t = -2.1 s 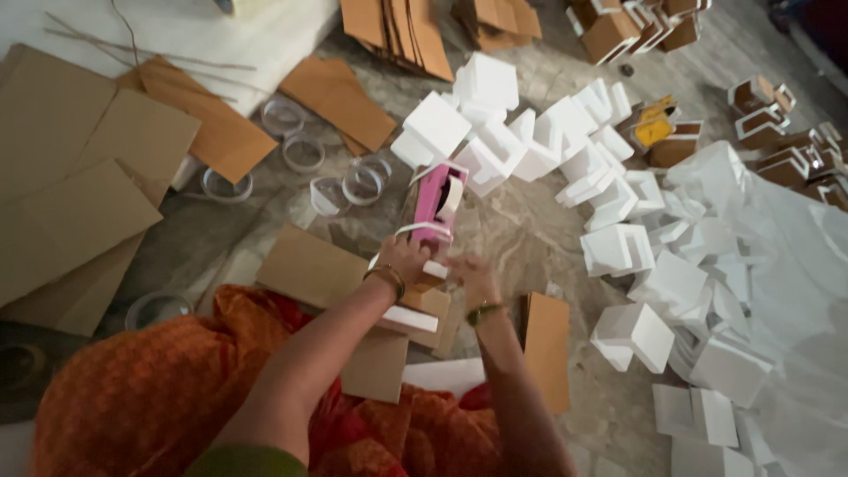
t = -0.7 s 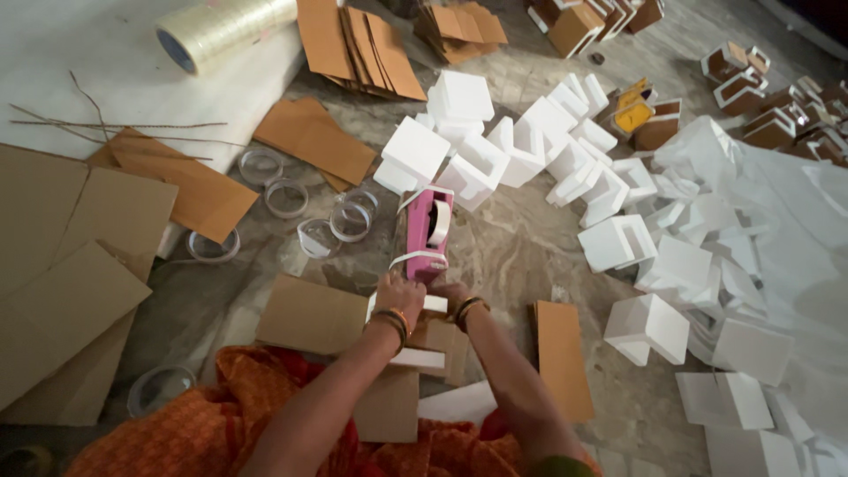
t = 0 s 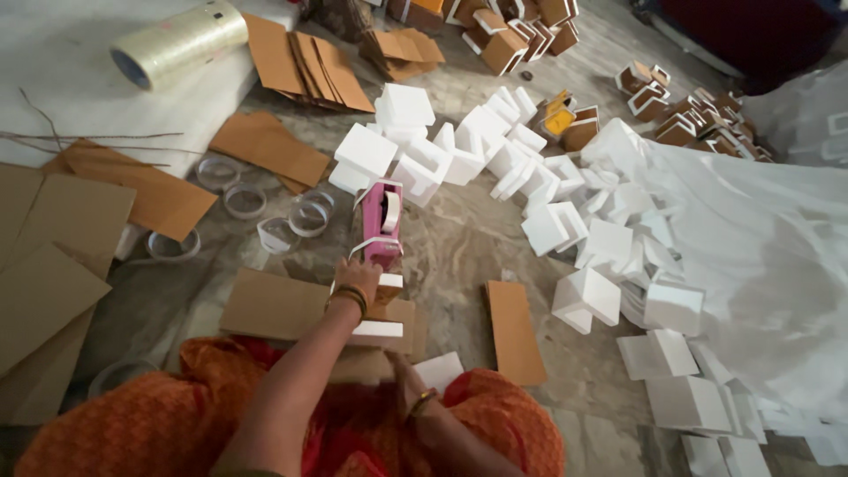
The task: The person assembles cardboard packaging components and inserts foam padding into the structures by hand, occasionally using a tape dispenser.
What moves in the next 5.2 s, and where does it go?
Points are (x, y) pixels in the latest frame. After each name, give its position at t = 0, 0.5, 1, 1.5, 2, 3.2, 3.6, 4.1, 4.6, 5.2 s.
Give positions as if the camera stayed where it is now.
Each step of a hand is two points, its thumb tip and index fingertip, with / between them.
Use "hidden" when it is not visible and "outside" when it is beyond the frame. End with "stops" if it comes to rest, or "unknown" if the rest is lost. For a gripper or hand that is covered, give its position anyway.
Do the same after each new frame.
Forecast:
white foam channel wrapped in cardboard: (375, 307) (374, 314) (370, 320) (381, 325) (384, 328) (378, 334) (365, 328) (364, 317) (362, 318) (364, 325)
left hand: (376, 275)/(376, 274) (372, 299)/(349, 287) (351, 271)/(335, 271) (395, 245)/(384, 249) (371, 322)/(352, 285) (355, 299)/(351, 298) (371, 307)/(377, 265) (363, 281)/(365, 274) (364, 281)/(366, 276) (386, 314)/(377, 295)
right hand: (388, 345)/(375, 344) (384, 330)/(387, 315) (399, 302)/(389, 277) (404, 307)/(395, 285) (407, 314)/(399, 292) (404, 306)/(388, 288) (374, 294)/(365, 277) (409, 248)/(408, 247) (398, 294)/(393, 297) (385, 329)/(381, 321)

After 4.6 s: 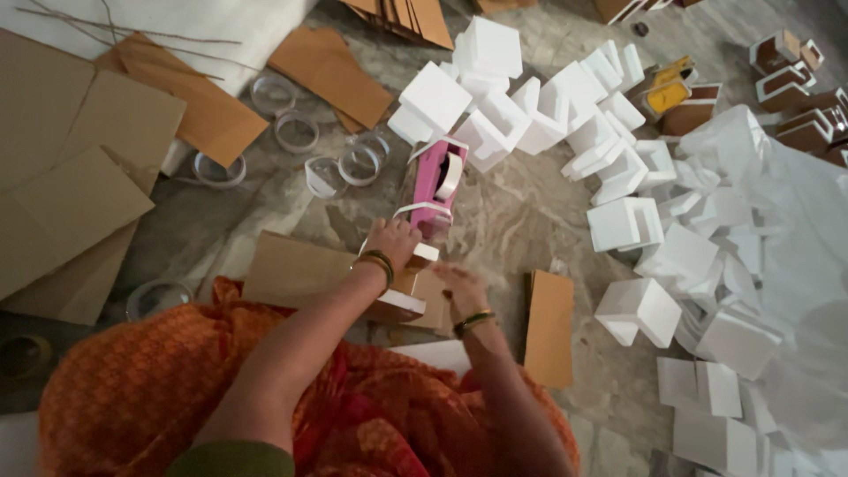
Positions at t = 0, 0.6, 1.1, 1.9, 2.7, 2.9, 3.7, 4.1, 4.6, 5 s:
white foam channel wrapped in cardboard: (400, 281) (401, 288) (407, 294) (403, 291) (408, 293) (406, 293) (395, 282) (440, 283) (415, 287) (433, 291)
left hand: (409, 243)/(411, 237) (427, 284)/(420, 261) (424, 281)/(417, 264) (426, 280)/(424, 249) (434, 282)/(424, 247) (422, 279)/(429, 242) (412, 262)/(412, 243) (420, 292)/(406, 272) (451, 207)/(428, 203) (435, 246)/(428, 248)
right hand: (441, 264)/(436, 265) (421, 295)/(418, 285) (439, 242)/(437, 241) (435, 276)/(434, 271) (438, 254)/(427, 249) (437, 257)/(426, 253) (434, 279)/(431, 279) (454, 295)/(474, 276) (438, 284)/(448, 256) (434, 276)/(447, 255)

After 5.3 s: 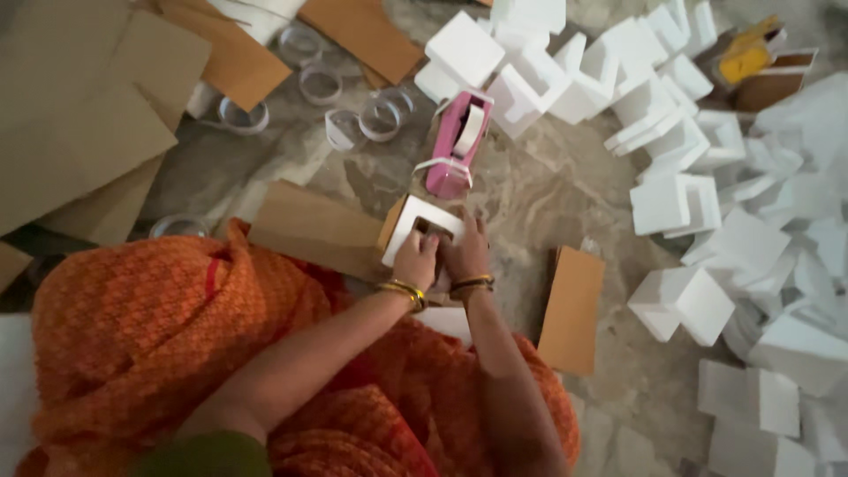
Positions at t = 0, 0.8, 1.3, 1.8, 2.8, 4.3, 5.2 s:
white foam channel wrapped in cardboard: (420, 238) (416, 242) (420, 261) (413, 264) (379, 300) hidden hidden
white U-shaped foam piece: (681, 303) (681, 303) (681, 303) (681, 303) (681, 303) (677, 272) (420, 276)
left hand: (436, 238)/(427, 247) (427, 261)/(420, 265) (455, 198)/(444, 197) (434, 213)/(425, 206) (374, 290)/(385, 237) (376, 299)/(391, 254) (402, 276)/(395, 245)
right hand: (442, 233)/(459, 207) (441, 238)/(450, 221) (445, 248)/(457, 225) (445, 246)/(456, 220) (412, 312)/(404, 289) (666, 276)/(679, 269) (432, 279)/(461, 242)

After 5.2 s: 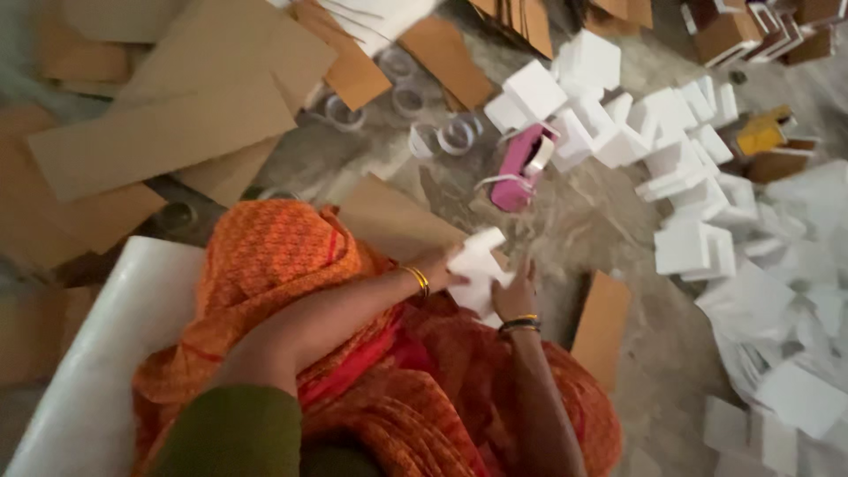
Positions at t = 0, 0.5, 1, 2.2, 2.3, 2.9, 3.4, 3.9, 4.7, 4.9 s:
white U-shaped foam piece: (478, 272) (483, 271) (476, 255) (480, 246) (481, 251) (515, 250) (524, 243) (499, 261) (505, 256) (507, 254)
long grey-brown cardboard strip: (400, 225) (414, 233) (415, 224) (452, 219) (460, 217) hidden hidden hidden hidden hidden
orange-brown cardboard liner sheet: (600, 329) (600, 329) (600, 329) (600, 329) (600, 329) (600, 329) (626, 336) (523, 249) (531, 262) (533, 260)
left hand: (464, 267)/(461, 241) (394, 216)/(384, 197) (410, 207)/(409, 191) (467, 233)/(450, 221) (474, 242)/(464, 221) (473, 292)/(499, 226) (483, 284)/(516, 224) (479, 289)/(520, 233) (468, 289)/(515, 254) (474, 290)/(512, 249)
right hand: (493, 274)/(525, 246) (515, 276)/(538, 255) (496, 258)/(524, 239) (515, 258)/(505, 258) (511, 263)/(499, 260) (575, 295)/(581, 292) (597, 348)/(639, 345) (513, 312)/(520, 286) (555, 244)/(551, 239) (560, 243)/(557, 239)

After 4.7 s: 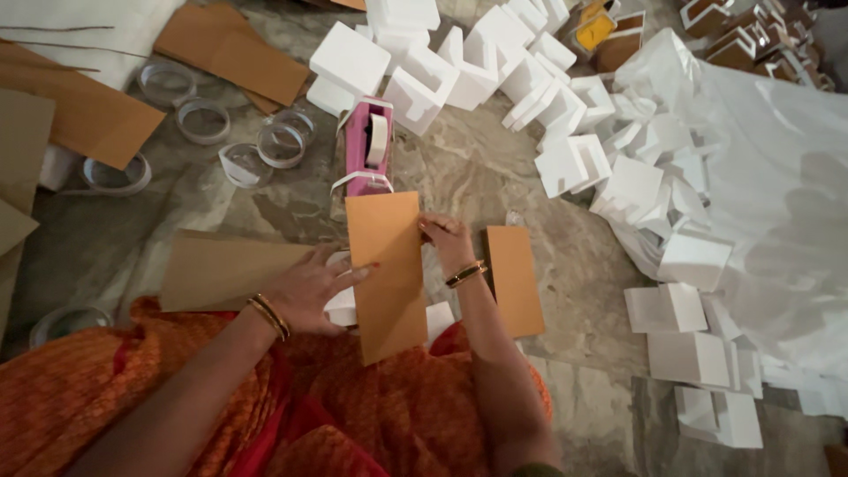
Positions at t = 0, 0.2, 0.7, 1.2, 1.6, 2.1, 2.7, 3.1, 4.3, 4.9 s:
white U-shaped foam piece: (351, 289) (351, 286) (343, 284) (345, 282) (341, 283) (342, 295) (353, 292) (364, 278) (368, 270) (372, 263)
orange-brown cardboard liner sheet: (388, 274) (388, 273) (385, 269) (381, 278) (380, 272) (379, 294) (371, 284) (368, 277) (365, 273) (367, 263)
left hand: (338, 328)/(373, 267) (344, 327)/(367, 263) (348, 322)/(370, 258) (338, 322)/(365, 264) (333, 324)/(361, 261) (339, 325)/(360, 263) (344, 314)/(355, 261) (355, 323)/(340, 271) (353, 324)/(358, 244) (344, 303)/(348, 218)
right hand: (423, 222)/(417, 218) (427, 220)/(423, 217) (438, 223)/(442, 207) (446, 222)/(445, 214) (409, 262)/(406, 247) (385, 295)/(379, 262) (374, 354)/(365, 303) (353, 313)/(376, 304) (398, 255)/(384, 247) (394, 249)/(397, 232)

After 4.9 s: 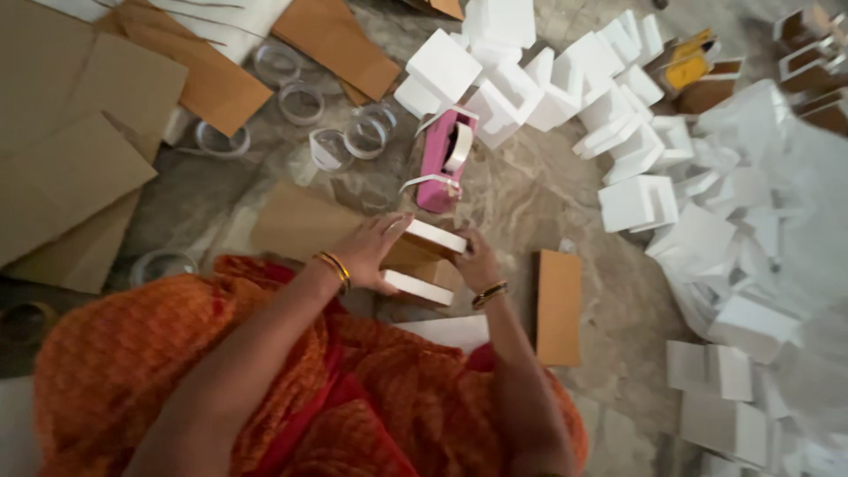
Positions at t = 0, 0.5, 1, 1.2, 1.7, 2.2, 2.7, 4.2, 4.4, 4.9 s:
long grey-brown cardboard strip: hidden (402, 328) (404, 333) (401, 333) (404, 334) (406, 336) (409, 332) (380, 328) (378, 331) (386, 333)
left hand: (394, 294)/(411, 214) (420, 243)/(420, 230) (449, 181)/(426, 188) (450, 183)/(438, 191) (416, 257)/(395, 218) (426, 242)/(418, 221) (426, 224)/(425, 224) (433, 252)/(422, 223) (430, 246)/(423, 228) (423, 235)/(425, 235)
right hand: (445, 251)/(451, 234) (434, 251)/(437, 233) (437, 254)/(440, 230) (436, 255)/(439, 230) (445, 256)/(443, 234) (451, 257)/(450, 235) (445, 255)/(446, 234) (433, 258)/(432, 263) (433, 263)/(427, 263) (447, 213)/(446, 215)

